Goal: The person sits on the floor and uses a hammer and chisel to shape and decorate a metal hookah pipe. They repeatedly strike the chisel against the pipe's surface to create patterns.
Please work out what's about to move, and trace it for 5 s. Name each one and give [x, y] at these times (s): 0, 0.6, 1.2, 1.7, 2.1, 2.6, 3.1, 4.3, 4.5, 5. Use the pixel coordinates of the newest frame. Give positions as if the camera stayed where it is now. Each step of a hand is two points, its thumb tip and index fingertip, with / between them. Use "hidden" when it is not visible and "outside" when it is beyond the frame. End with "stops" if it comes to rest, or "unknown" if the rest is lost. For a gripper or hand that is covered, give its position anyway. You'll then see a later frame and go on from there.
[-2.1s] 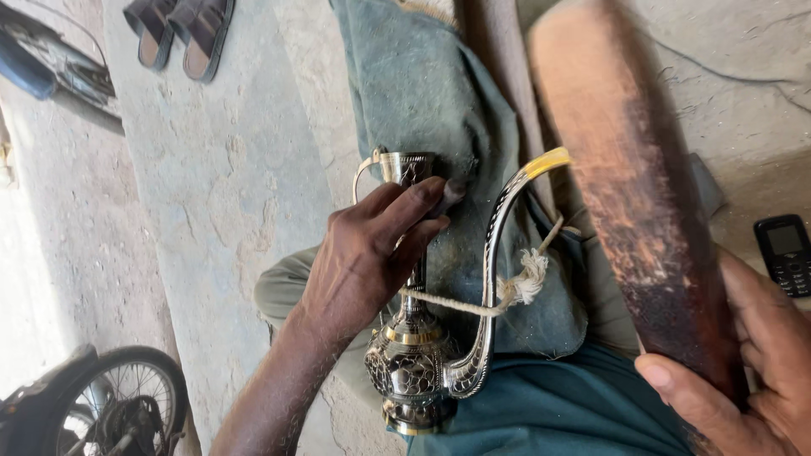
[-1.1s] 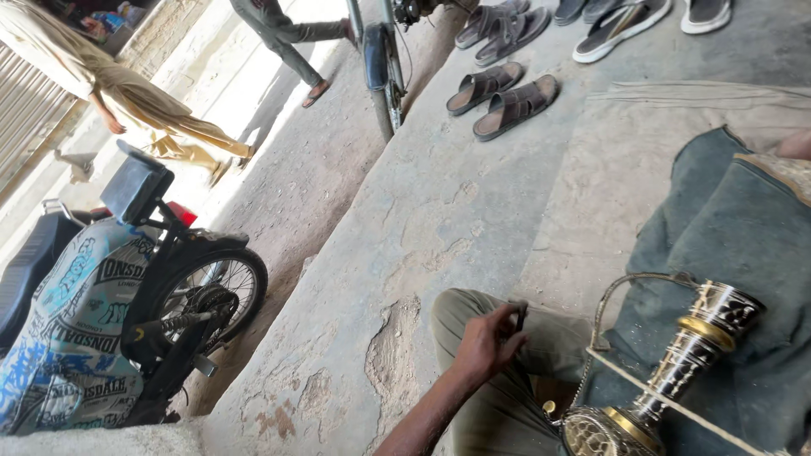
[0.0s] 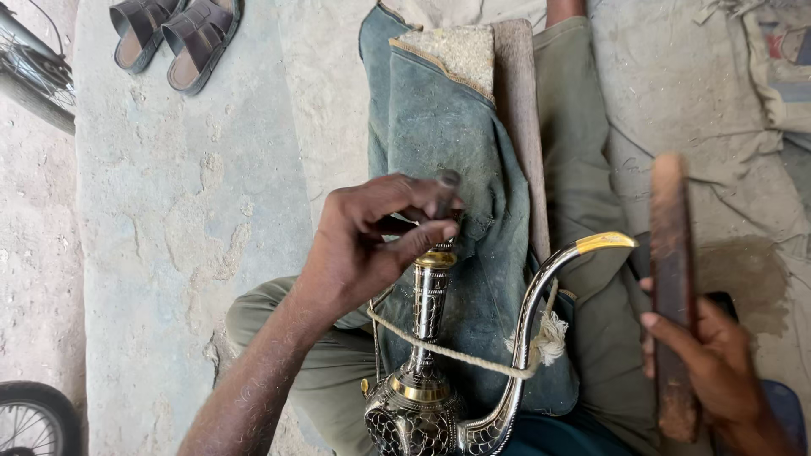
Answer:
small steel chisel: [442, 203] [494, 197] [496, 197] [494, 195] [493, 201] [490, 205] [496, 203] [451, 186] [442, 182] [476, 192]
wooden striking stick: [673, 298] [665, 180] [638, 171] [638, 180] [596, 218] [681, 182] [631, 185] [627, 226] [626, 232] [673, 263]
left hand: [451, 234]/[454, 204] [487, 223]/[507, 174] [490, 220]/[509, 174] [486, 221]/[509, 172] [491, 224]/[513, 175] [483, 229]/[503, 182] [483, 226]/[504, 184] [508, 198]/[526, 146] [448, 206]/[462, 156] [476, 217]/[493, 172]
right hand: [645, 321]/[642, 290] [625, 256]/[638, 223] [636, 240]/[634, 194] [633, 251]/[632, 215] [625, 255]/[627, 225] [624, 259]/[627, 228] [623, 264]/[625, 225] [528, 244]/[530, 222] [594, 274]/[596, 251] [623, 275]/[633, 240]

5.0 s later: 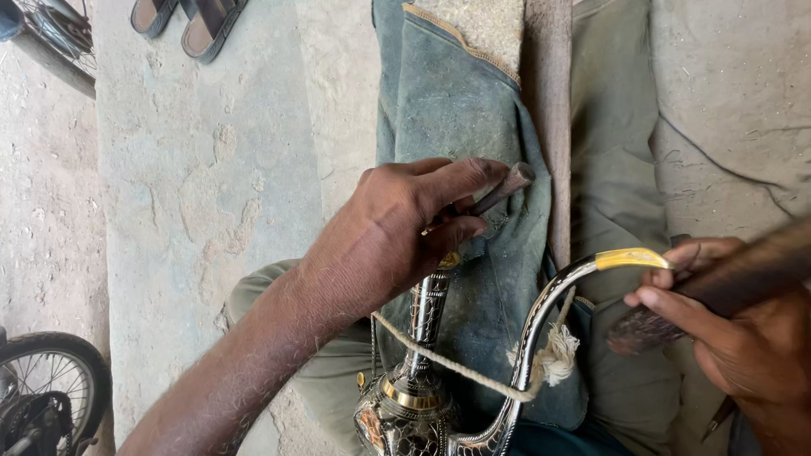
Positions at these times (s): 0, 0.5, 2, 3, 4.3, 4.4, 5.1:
small steel chisel: [489, 199] [508, 201] [513, 204] [505, 200] [497, 182] [492, 185] [504, 190]
wooden striking stick: [722, 285] [650, 204] [654, 191] [670, 177] [741, 244] [751, 189] [749, 149]
left hand: [487, 228]/[511, 177] [488, 228]/[521, 176] [493, 234]/[525, 183] [487, 223]/[519, 176] [493, 207]/[514, 148] [486, 216]/[506, 162] [485, 219]/[513, 167]
right hand: [658, 292]/[675, 253] [646, 279]/[662, 239] [650, 266]/[665, 230] [661, 259]/[667, 214] [679, 249]/[727, 206] [665, 253]/[688, 211] [670, 250]/[682, 208]

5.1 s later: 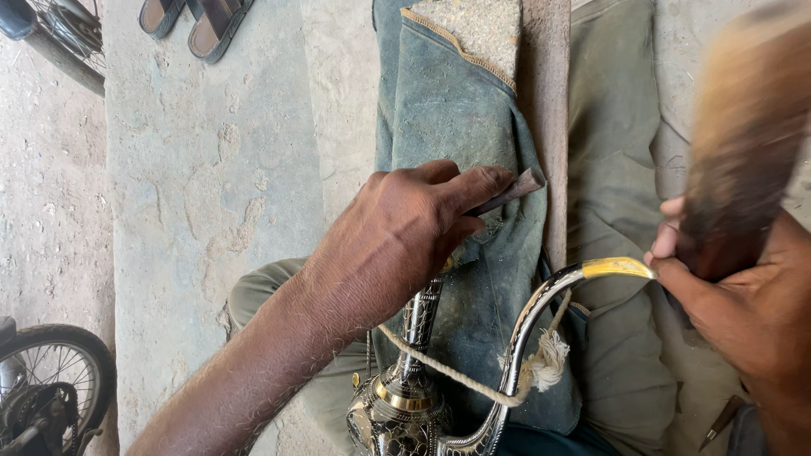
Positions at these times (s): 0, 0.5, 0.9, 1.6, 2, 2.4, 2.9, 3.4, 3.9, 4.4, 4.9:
small steel chisel: [498, 199] [494, 201] [490, 199] [488, 200] [488, 200] [477, 203] [478, 223] [330, 297] [345, 330] [347, 324] [344, 290]
wooden striking stick: [741, 158] [743, 197] [729, 168] [702, 167] [749, 198] [641, 165] [628, 193] [623, 332] [607, 337] [587, 345] [597, 363]
left hand: [479, 228]/[507, 176] [477, 231]/[501, 182] [478, 228]/[504, 173] [478, 230]/[499, 180] [477, 229]/[504, 173] [473, 226]/[499, 174] [465, 233]/[498, 202] [351, 312]/[339, 292] [365, 348]/[348, 325] [367, 341]/[351, 315] [368, 313]/[358, 295]
right hand: [662, 257]/[675, 216] [647, 266]/[649, 216] [650, 261]/[658, 223] [636, 242]/[651, 206] [665, 252]/[683, 211] [648, 234]/[653, 196] [649, 257]/[662, 223] [626, 371]/[645, 315] [546, 382]/[543, 374] [539, 382]/[530, 372] [595, 349]/[606, 305]

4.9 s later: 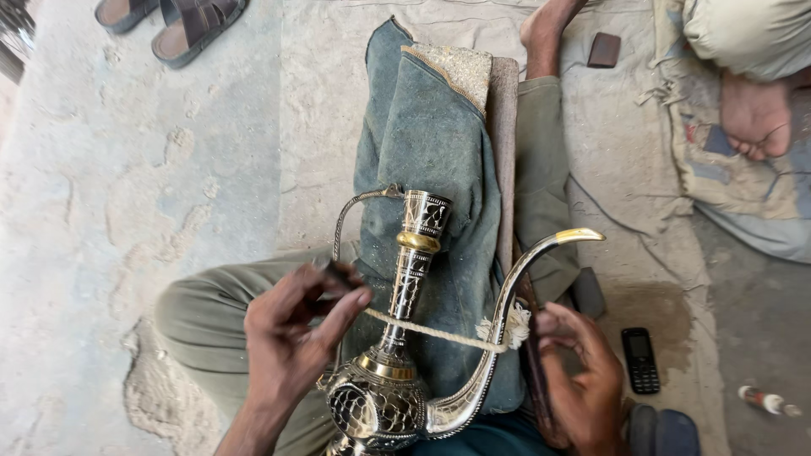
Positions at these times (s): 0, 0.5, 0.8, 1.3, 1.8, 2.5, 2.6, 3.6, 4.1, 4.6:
ornate engraved metal ewer: [395, 329] [395, 329] [395, 329] [395, 329] [395, 329] [388, 350] [388, 351] [394, 334] [419, 333] [419, 333]
small steel chisel: [340, 277] [466, 178] [487, 184] [481, 188] [365, 233] [350, 313] [344, 309] [321, 309] [349, 304] [415, 299]
wooden striking stick: [539, 361] [669, 287] [677, 213] [660, 284] [601, 311] [527, 335] [527, 335] [527, 335] [538, 343] [602, 379]
white knotted rope: [437, 333] [437, 333] [437, 333] [437, 333] [437, 333] [418, 344] [419, 345] [408, 370] [436, 380] [436, 380]
left hand: [361, 300]/[351, 283] [465, 208]/[471, 162] [476, 209]/[489, 168] [469, 209]/[483, 171] [379, 259]/[372, 222] [338, 340]/[353, 298] [333, 339]/[346, 300] [321, 332]/[331, 310] [371, 326]/[372, 309] [418, 323]/[425, 288]
right hand: [536, 350]/[544, 313] [631, 330]/[632, 269] [607, 259]/[626, 210] [604, 226]/[616, 179] [570, 320]/[579, 299] [471, 410]/[488, 337] [474, 419]/[482, 355] [469, 406]/[482, 359] [541, 399]/[575, 329] [539, 414]/[556, 399]

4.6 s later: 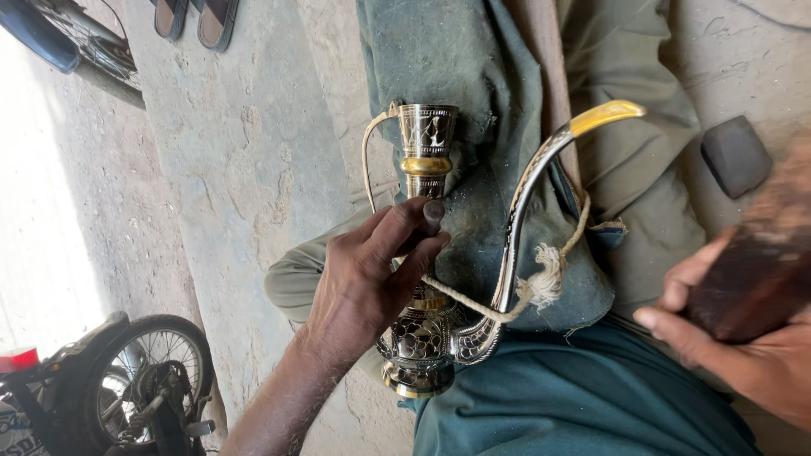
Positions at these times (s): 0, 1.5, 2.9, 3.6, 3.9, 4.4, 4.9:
small steel chisel: [428, 220] [438, 218] [451, 216] [452, 214] [311, 380] [355, 244] [388, 210]
wooden striking stick: [760, 253] [569, 245] [612, 207] [602, 242] [790, 328] [682, 236] [710, 195]
left hand: [442, 245]/[435, 205] [452, 240]/[445, 196] [452, 239]/[449, 198] [441, 251]/[443, 207] [379, 323]/[363, 294] [380, 258]/[362, 237] [413, 232]/[390, 221]
right hand: [659, 311]/[684, 290] [637, 319]/[651, 262] [646, 309]/[666, 269] [662, 320]/[674, 274] [687, 304]/[715, 272] [662, 281]/[686, 230] [724, 277]/[735, 197]

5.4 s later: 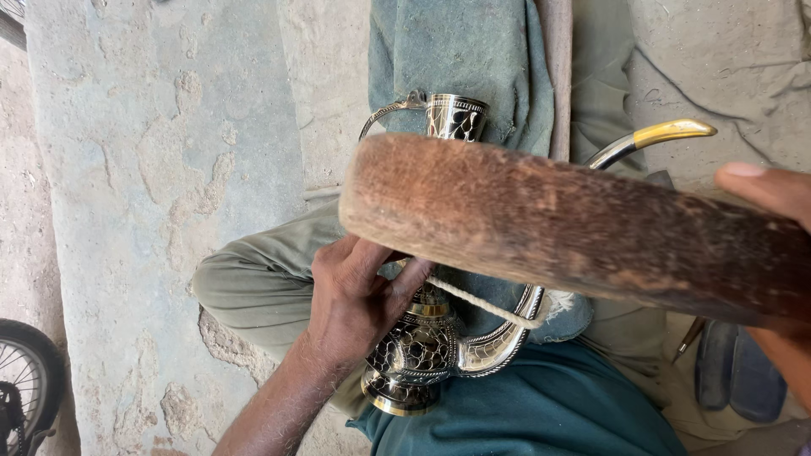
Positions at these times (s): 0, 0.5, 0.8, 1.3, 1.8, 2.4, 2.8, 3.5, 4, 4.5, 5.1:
ornate engraved metal ewer: [427, 281] [427, 281] [427, 281] [427, 281] [429, 291] [471, 244] [419, 268] [419, 268] [419, 268] [422, 250] [443, 272]
small steel chisel: [394, 259] [376, 303] [285, 298] [367, 277] [374, 278] [377, 244] [377, 325] [416, 440] [378, 363] [367, 302] [339, 302]
wooden striking stick: [577, 231] [649, 210] [715, 250] [627, 309] [604, 423] stops
white knotted rope: [484, 304] [484, 304] [484, 304] [484, 304] [475, 311] [519, 239] [478, 247] [500, 330] [492, 306] [463, 227] [464, 263]
left hand: [433, 251]/[424, 225] [422, 291]/[391, 284] [325, 301]/[308, 289] [356, 295]/[365, 278] [383, 293]/[379, 258] [404, 256]/[363, 221] [406, 285]/[356, 278] [458, 408]/[440, 401] [392, 322]/[385, 303] [396, 284]/[358, 236] [378, 296]/[351, 250]
right hand: [698, 268]/[711, 176] [708, 287]/[719, 229] [669, 299]/[701, 248] [607, 320]/[633, 240] [579, 338]/[578, 266] [693, 218]/[711, 172] [625, 346]/[612, 333] [582, 326]/[577, 301] [630, 282]/[623, 270] [602, 232]/[617, 150] [561, 245]/[561, 202]

